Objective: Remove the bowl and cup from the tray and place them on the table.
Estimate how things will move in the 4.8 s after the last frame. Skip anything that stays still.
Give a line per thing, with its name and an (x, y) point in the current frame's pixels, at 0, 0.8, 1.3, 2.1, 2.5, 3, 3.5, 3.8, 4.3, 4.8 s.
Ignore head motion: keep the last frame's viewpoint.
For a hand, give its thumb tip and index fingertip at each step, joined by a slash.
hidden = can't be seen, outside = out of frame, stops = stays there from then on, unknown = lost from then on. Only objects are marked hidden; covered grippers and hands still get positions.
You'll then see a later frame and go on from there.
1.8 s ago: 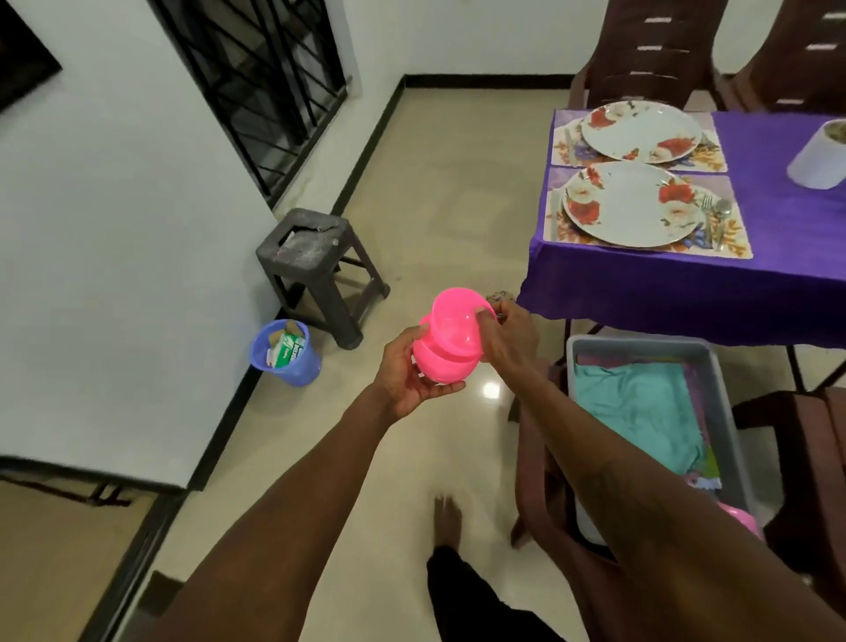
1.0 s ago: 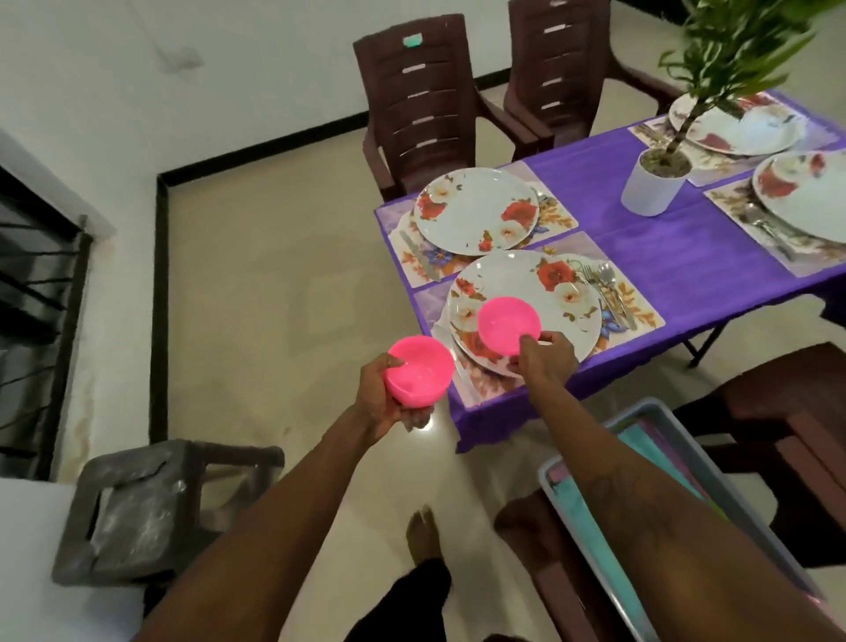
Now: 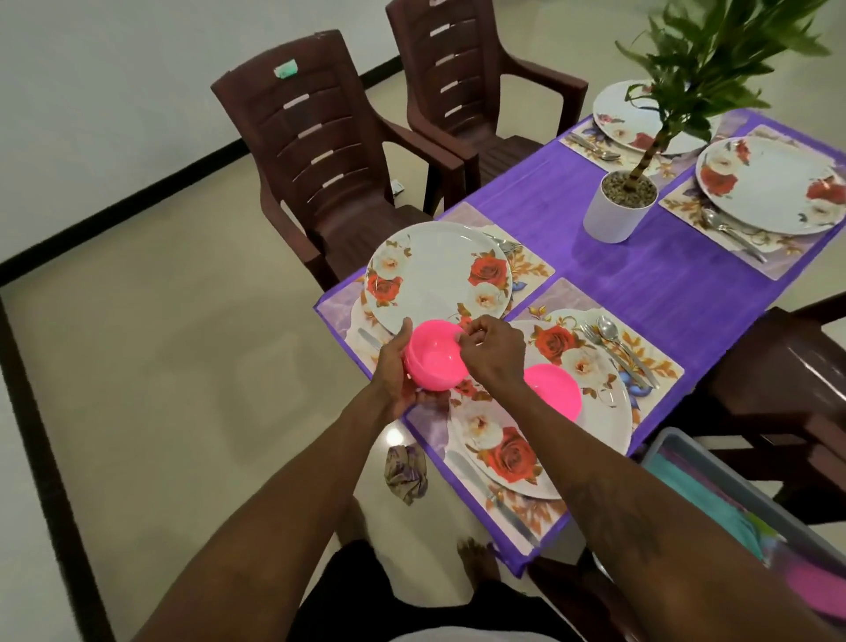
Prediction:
pink plastic bowl: (438, 352) (442, 282) stops
pink plastic bowl: hidden (311, 286) (311, 230) (240, 68) (237, 11) outside outside outside outside outside
left hand: (413, 322)/(431, 340) (302, 277)/(309, 279) (303, 216)/(314, 224) (214, 28)/(242, 59) outside/(243, 9) outside outside outside outside outside
right hand: (460, 333)/(463, 336) (436, 275)/(446, 297) (315, 196)/(326, 222) (255, 69)/(260, 70) (249, 8)/(252, 11) outside outside outside outside outside

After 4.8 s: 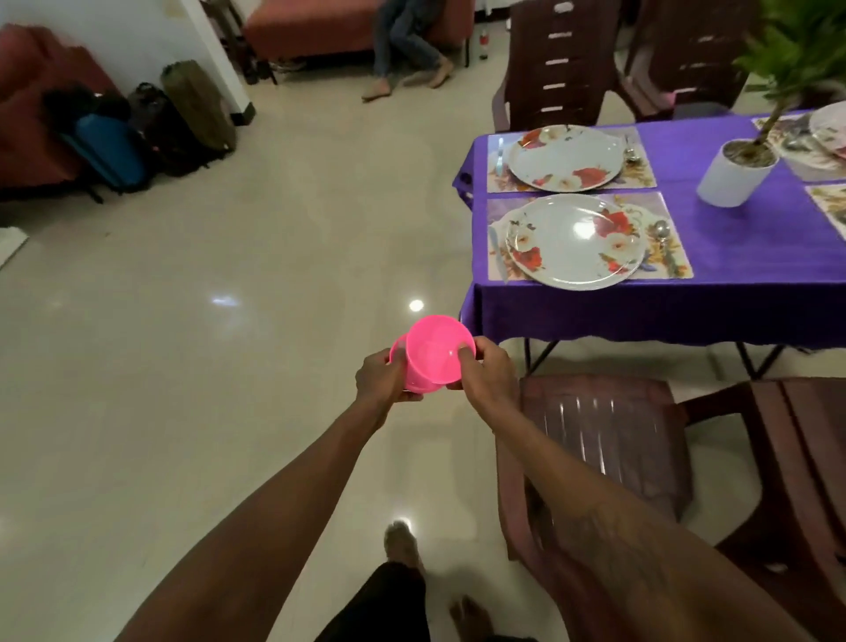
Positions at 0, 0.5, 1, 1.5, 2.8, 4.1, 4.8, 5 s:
pink plastic bowl: (440, 348) (514, 250) (563, 225) (572, 222) stops
pink plastic bowl: (411, 372) (449, 249) (503, 194) (550, 155) (565, 155) stops
left hand: (408, 342)/(411, 349) (436, 241)/(436, 248) (494, 179)/(492, 191) (542, 156)/(538, 162) (492, 86)/(493, 90) (642, 42)/(638, 47) (649, 119)/(663, 118) (650, 122)/(660, 126)
right hand: (465, 346)/(460, 351) (519, 263)/(521, 263) (563, 223)/(570, 238) (565, 161)/(563, 168) (499, 96)/(494, 98) (655, 43)/(654, 46) (679, 112)/(676, 107) (681, 114)/(679, 107)

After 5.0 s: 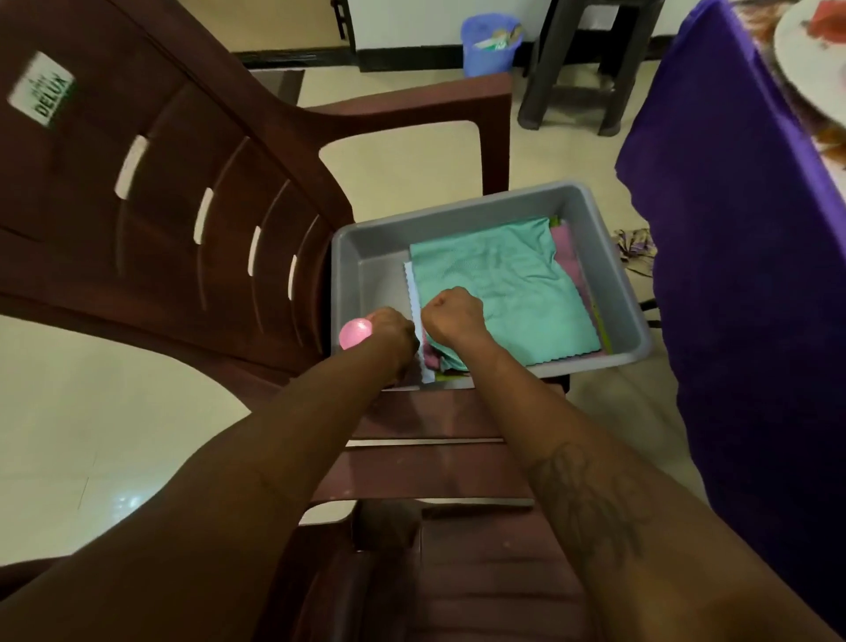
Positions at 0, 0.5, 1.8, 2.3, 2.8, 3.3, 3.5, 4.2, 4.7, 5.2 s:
translucent pink cup: (360, 336) (429, 286) hidden hidden hidden hidden hidden hidden hidden hidden
left hand: (389, 369)/(395, 346) (449, 322)/(431, 255) unknown
right hand: (443, 317)/(444, 323) (438, 278)/(432, 290) unknown

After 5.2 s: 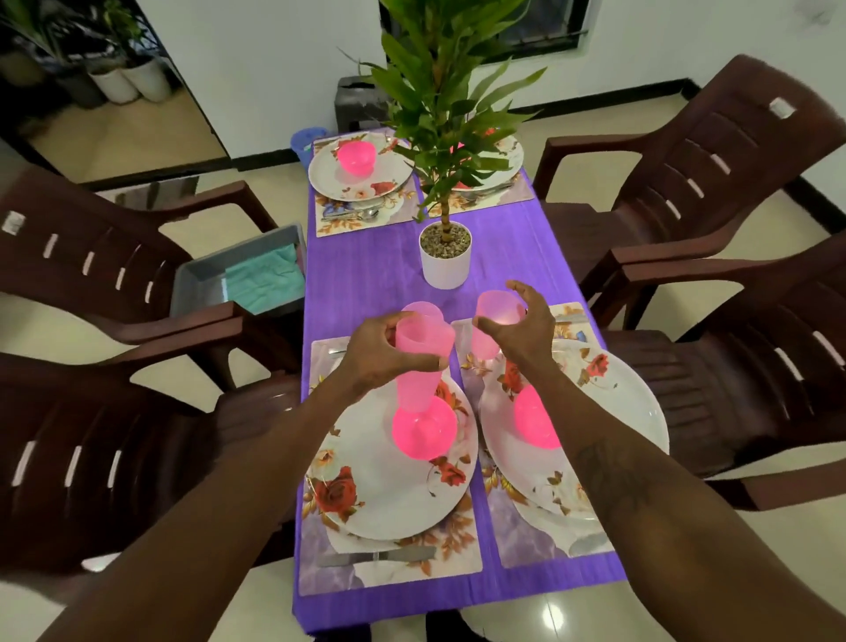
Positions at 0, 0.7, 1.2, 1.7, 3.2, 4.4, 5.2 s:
translucent pink cup: (422, 355) (434, 341) (469, 262) (537, 178) (478, 203) stops
translucent pink cup: hidden hidden (447, 308) (473, 244) (460, 241) (386, 229) (386, 231)
left hand: (443, 363)/(428, 322) (459, 357)/(439, 314) (502, 275)/(476, 245) (507, 248)/(471, 211) (488, 248)/(455, 207) (368, 245)/(357, 225) (368, 256)/(354, 233)
right hand: (475, 319)/(506, 288) (492, 311)/(516, 292) (482, 255)/(483, 267) (549, 167)/(562, 189) (497, 212)/(496, 213) (366, 242)/(398, 215) (368, 257)/(393, 244)

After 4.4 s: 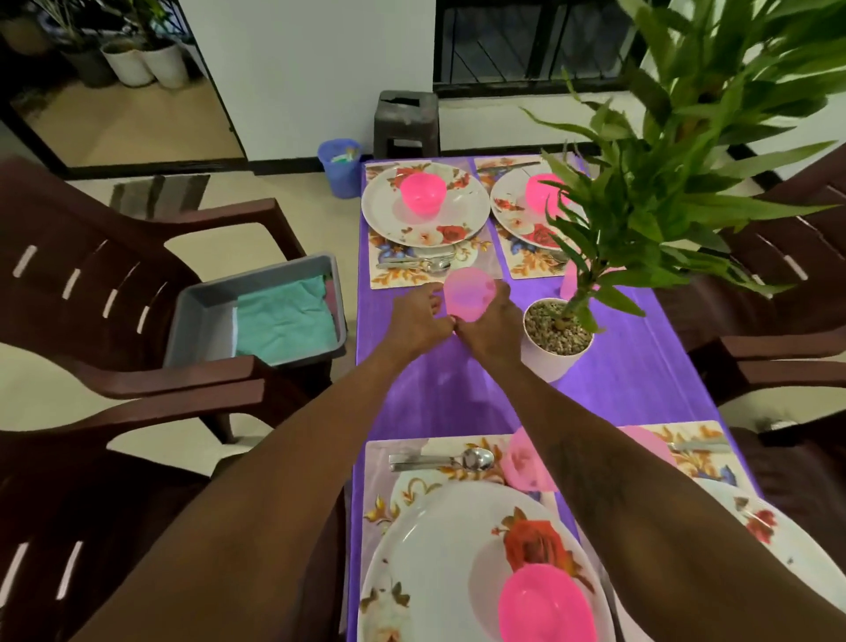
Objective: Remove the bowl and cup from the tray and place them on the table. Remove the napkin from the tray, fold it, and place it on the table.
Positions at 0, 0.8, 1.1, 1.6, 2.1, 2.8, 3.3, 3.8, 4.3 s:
left hand: (460, 325)/(440, 291) (460, 342)/(438, 304) (423, 397)/(403, 354) (321, 613)/(305, 531) outside outside outside outside (13, 245)/(41, 236)
right hand: (451, 317)/(494, 285) (456, 339)/(486, 323) (432, 390)/(461, 366) (341, 572)/(377, 507) outside outside outside outside (50, 301)/(49, 305)

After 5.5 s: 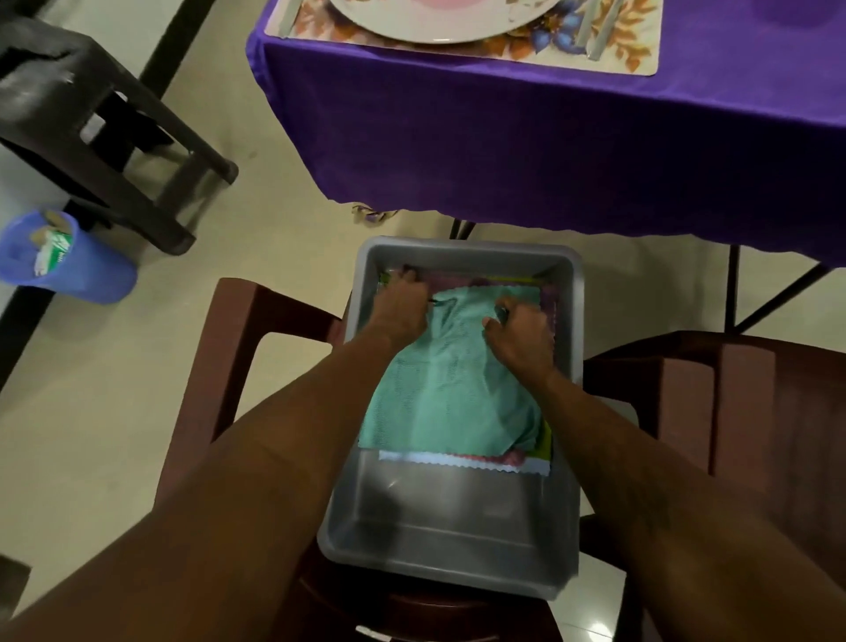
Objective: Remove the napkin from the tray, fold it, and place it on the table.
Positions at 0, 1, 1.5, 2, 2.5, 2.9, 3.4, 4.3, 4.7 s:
teal cloth napkin: (453, 371) (390, 369) hidden hidden outside outside outside outside outside
left hand: (423, 310)/(422, 298) (315, 417)/(303, 387) unknown
right hand: (489, 320)/(498, 313) (492, 347)/(510, 345) unknown

